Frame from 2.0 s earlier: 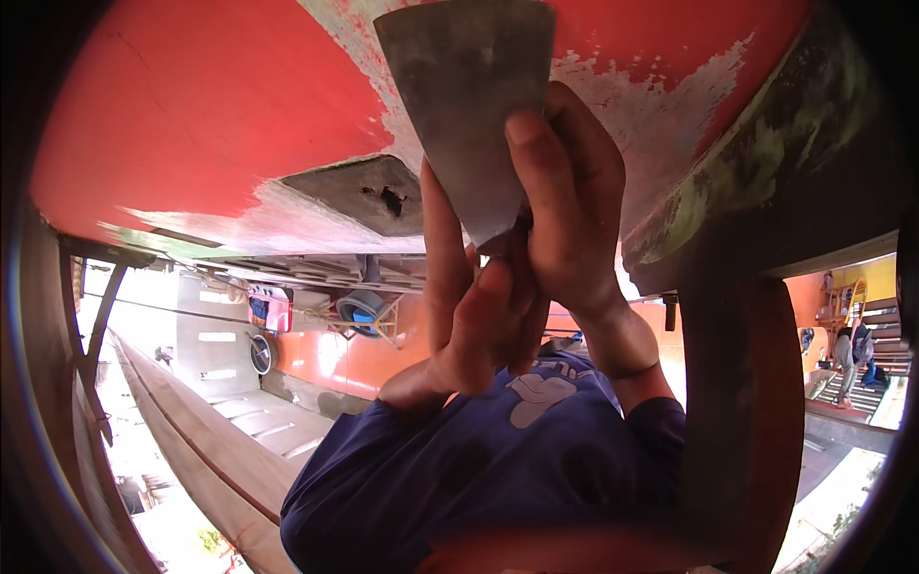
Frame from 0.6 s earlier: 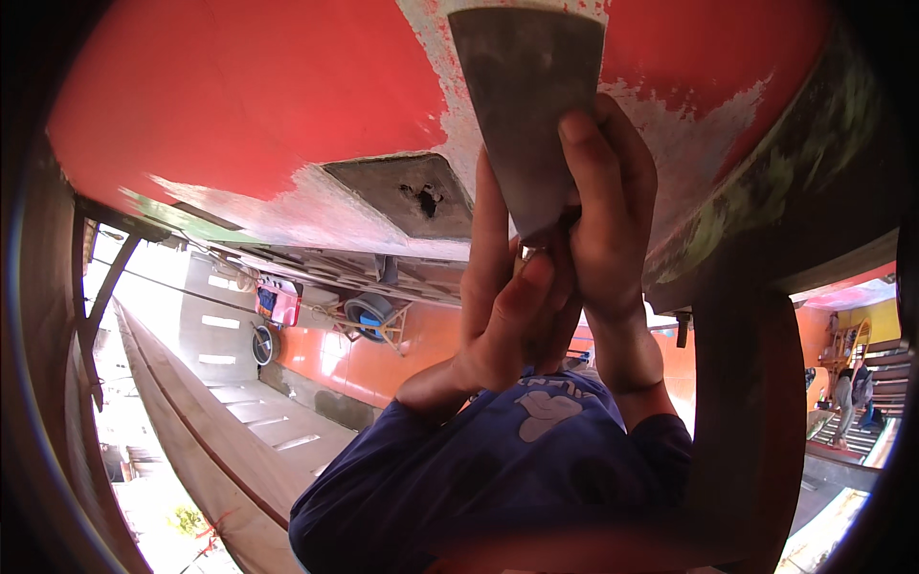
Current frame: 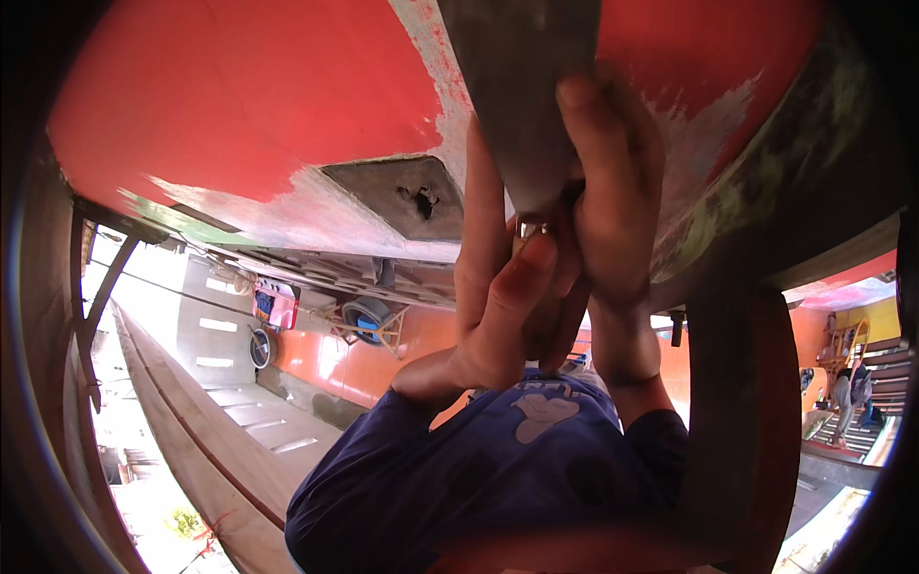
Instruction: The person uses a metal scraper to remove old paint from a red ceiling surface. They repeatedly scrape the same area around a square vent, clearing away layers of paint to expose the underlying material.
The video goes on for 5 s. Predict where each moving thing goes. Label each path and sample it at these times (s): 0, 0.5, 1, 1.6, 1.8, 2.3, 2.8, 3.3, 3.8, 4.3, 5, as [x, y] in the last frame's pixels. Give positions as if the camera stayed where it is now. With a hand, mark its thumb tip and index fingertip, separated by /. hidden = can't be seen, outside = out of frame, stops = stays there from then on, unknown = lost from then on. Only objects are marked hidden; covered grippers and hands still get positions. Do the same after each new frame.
metal scraper with wooden handle: [527, 126] [524, 183] [537, 165] [539, 189] [540, 188] [537, 199] [535, 119] [551, 201] [479, 327] [526, 279] [489, 207]
left hand: [538, 247]/[482, 116] [530, 271]/[485, 166] [525, 278]/[496, 180] [531, 294]/[498, 188] [536, 286]/[502, 185] [546, 275]/[505, 162] [531, 248]/[487, 111] [545, 269]/[549, 215] [465, 359]/[464, 346] [511, 323]/[513, 286] [497, 284]/[462, 220]
right hand: [579, 98]/[547, 108] [547, 137]/[533, 148] [577, 154]/[554, 160] [572, 159]/[545, 168] [571, 164]/[547, 174] [565, 150]/[547, 154] [583, 109]/[547, 119] [559, 196]/[557, 201] [577, 350]/[575, 351] [537, 292]/[519, 271] [455, 165]/[483, 211]

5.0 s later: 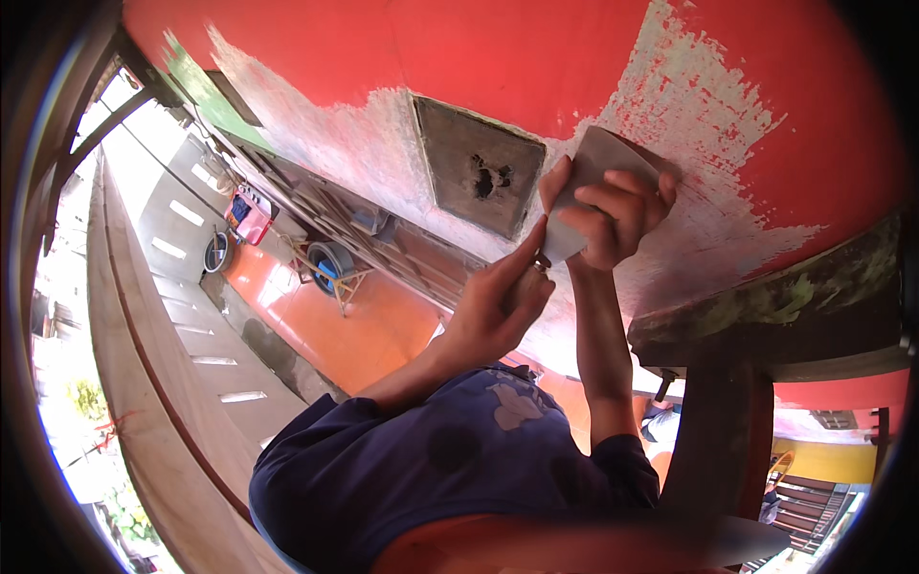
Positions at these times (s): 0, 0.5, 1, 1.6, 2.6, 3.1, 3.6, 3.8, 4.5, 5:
metal scraper with wooden handle: [577, 212] [578, 202] [572, 202] [585, 195] [613, 156] [612, 157] [605, 179] [622, 147] [618, 153] [631, 111]
left hand: [548, 284]/[543, 211] [540, 279]/[536, 203] [539, 277]/[539, 195] [540, 277]/[538, 194] [557, 247]/[552, 155] [554, 251]/[550, 155] [558, 259]/[554, 163] [562, 241]/[557, 137] [573, 241]/[565, 136] [581, 218]/[571, 99]
right hand: [564, 160]/[574, 213] [569, 154]/[569, 211] [567, 142]/[568, 204] [574, 140]/[576, 200] [605, 87]/[606, 156] [607, 90]/[604, 156] [602, 102]/[603, 179] [623, 72]/[621, 146] [612, 65]/[618, 145] [628, 23]/[637, 91]

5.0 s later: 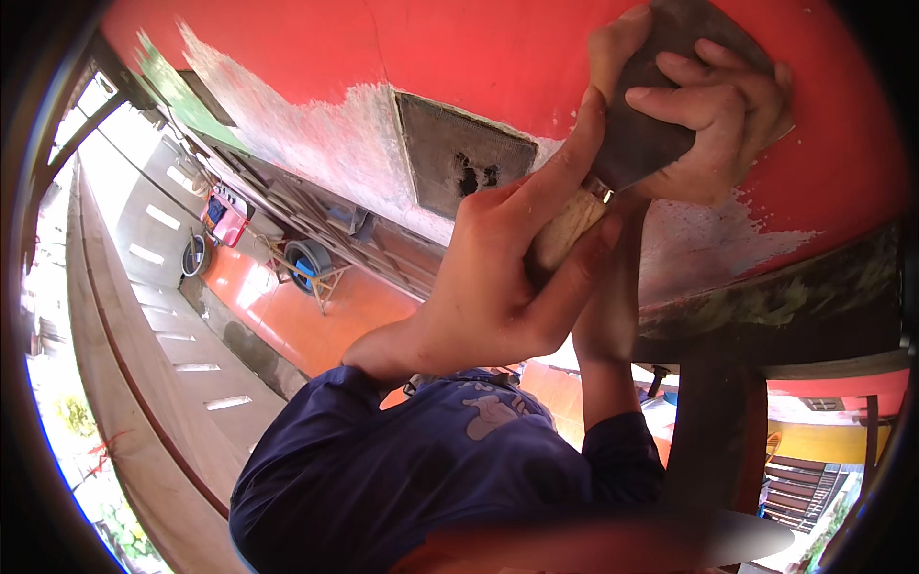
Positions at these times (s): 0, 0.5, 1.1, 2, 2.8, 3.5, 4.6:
metal scraper with wooden handle: [640, 122] [592, 207] [607, 176] [595, 193] [612, 167] [620, 173] [573, 222]
left hand: [584, 233]/[575, 107] [536, 298]/[537, 207] [540, 268]/[539, 172] [544, 282]/[546, 183] [554, 258]/[550, 151] [567, 263]/[555, 149] [521, 309]/[524, 240]
right hand: [639, 26]/[647, 101] [575, 142]/[582, 209] [603, 101]/[609, 177] [592, 119]/[594, 185] [608, 82]/[614, 166] [614, 75]/[620, 159] [656, 232]/[716, 205]

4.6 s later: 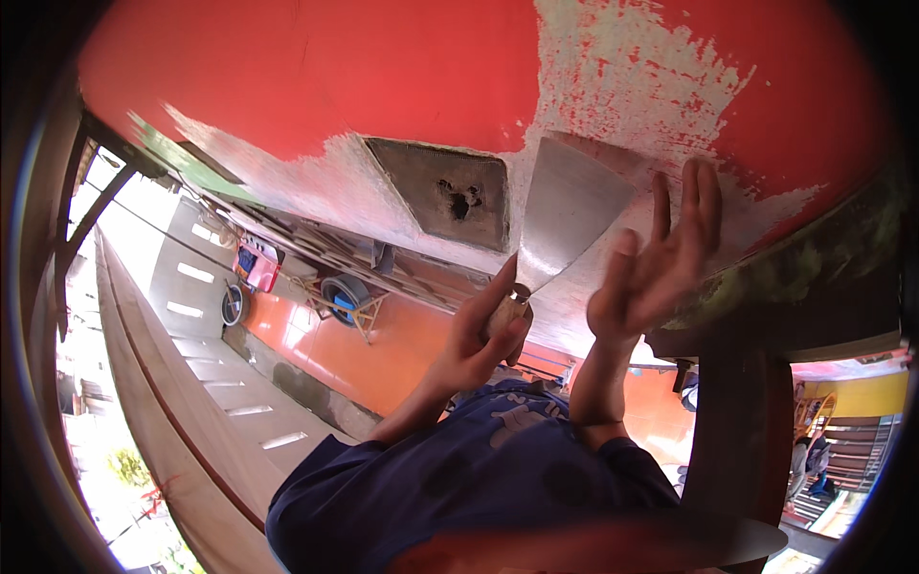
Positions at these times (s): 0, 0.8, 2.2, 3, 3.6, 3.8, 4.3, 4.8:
metal scraper with wooden handle: [560, 227] [545, 235] [534, 240] [540, 234] [553, 256] [546, 252] [537, 242] [535, 240]
left hand: [520, 323]/[515, 254] [514, 312]/[499, 247] [494, 320]/[506, 260] [502, 319]/[507, 247] [507, 328]/[512, 265] [505, 323]/[512, 262] [492, 318]/[505, 255] [493, 311]/[504, 247]
right hand: [631, 226]/[692, 182] [536, 230]/[524, 212] [548, 206]/[528, 199] [551, 200]/[546, 194] [607, 257]/[669, 227] [528, 226]/[542, 235] [516, 199]/[517, 236] [515, 196]/[513, 236]

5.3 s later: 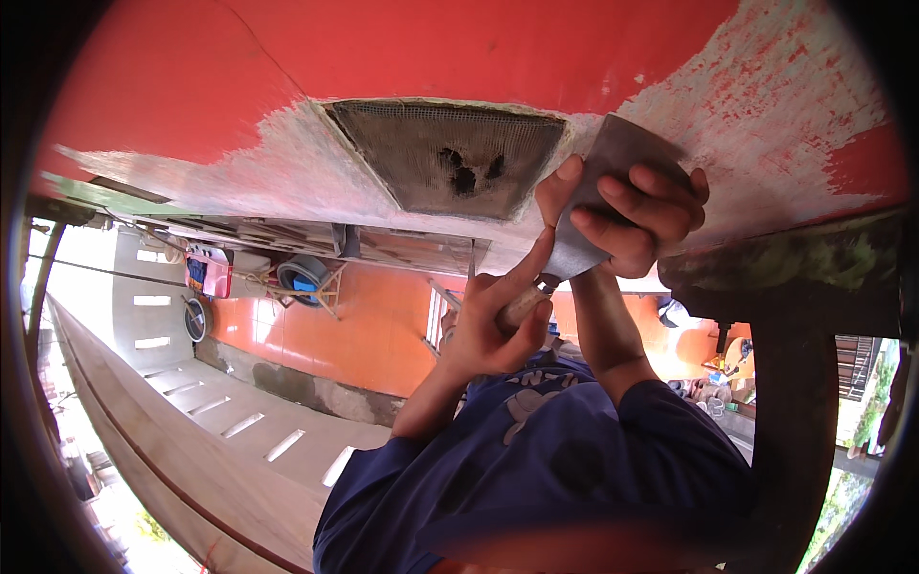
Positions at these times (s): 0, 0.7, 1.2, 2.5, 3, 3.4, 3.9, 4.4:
metal scraper with wooden handle: [589, 218] [622, 217] [646, 213] [753, 155] [707, 190] [701, 203] [744, 172] [757, 155]
left hand: [542, 307]/[546, 225] [563, 315]/[570, 218] [578, 330]/[583, 223] [644, 314]/[619, 146] [621, 326]/[627, 182] [632, 336]/[628, 181] [658, 341]/[650, 155] [655, 341]/[638, 142]
right hand: [569, 159]/[587, 222] [587, 140]/[617, 217] [605, 134]/[642, 213] [700, 72]/[753, 104] [663, 96]/[708, 196] [662, 78]/[713, 190] [677, 128]/[734, 148] [694, 45]/[751, 119]

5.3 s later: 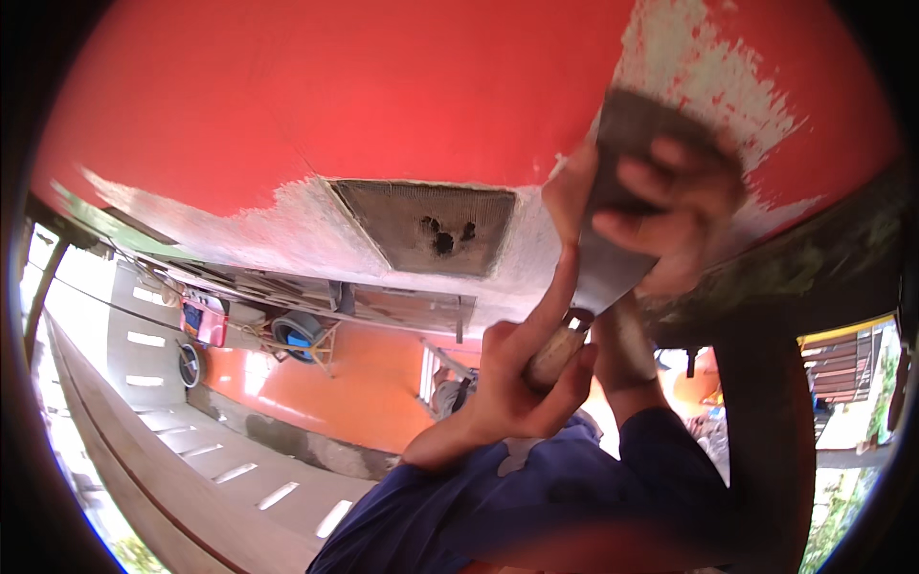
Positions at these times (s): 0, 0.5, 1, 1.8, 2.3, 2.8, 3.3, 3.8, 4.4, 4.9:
metal scraper with wooden handle: [617, 241] [619, 221] [597, 248] [634, 195] [573, 274] [572, 271] [577, 257] [615, 231] [595, 257] [620, 207]
left hand: [578, 351]/[556, 232] [566, 353]/[548, 237] [562, 353]/[547, 246] [577, 344]/[547, 203] [546, 361]/[530, 288] [545, 358]/[530, 287] [547, 354]/[536, 269] [560, 354]/[553, 248] [566, 354]/[553, 262] [564, 349]/[550, 229]
right hand: [577, 160]/[611, 226] [568, 165]/[610, 210] [545, 198]/[583, 244] [568, 132]/[625, 156] [543, 229]/[564, 281] [541, 223]/[565, 276] [538, 207]/[563, 263] [566, 172]/[597, 232] [555, 190]/[581, 253] [545, 185]/[591, 197]

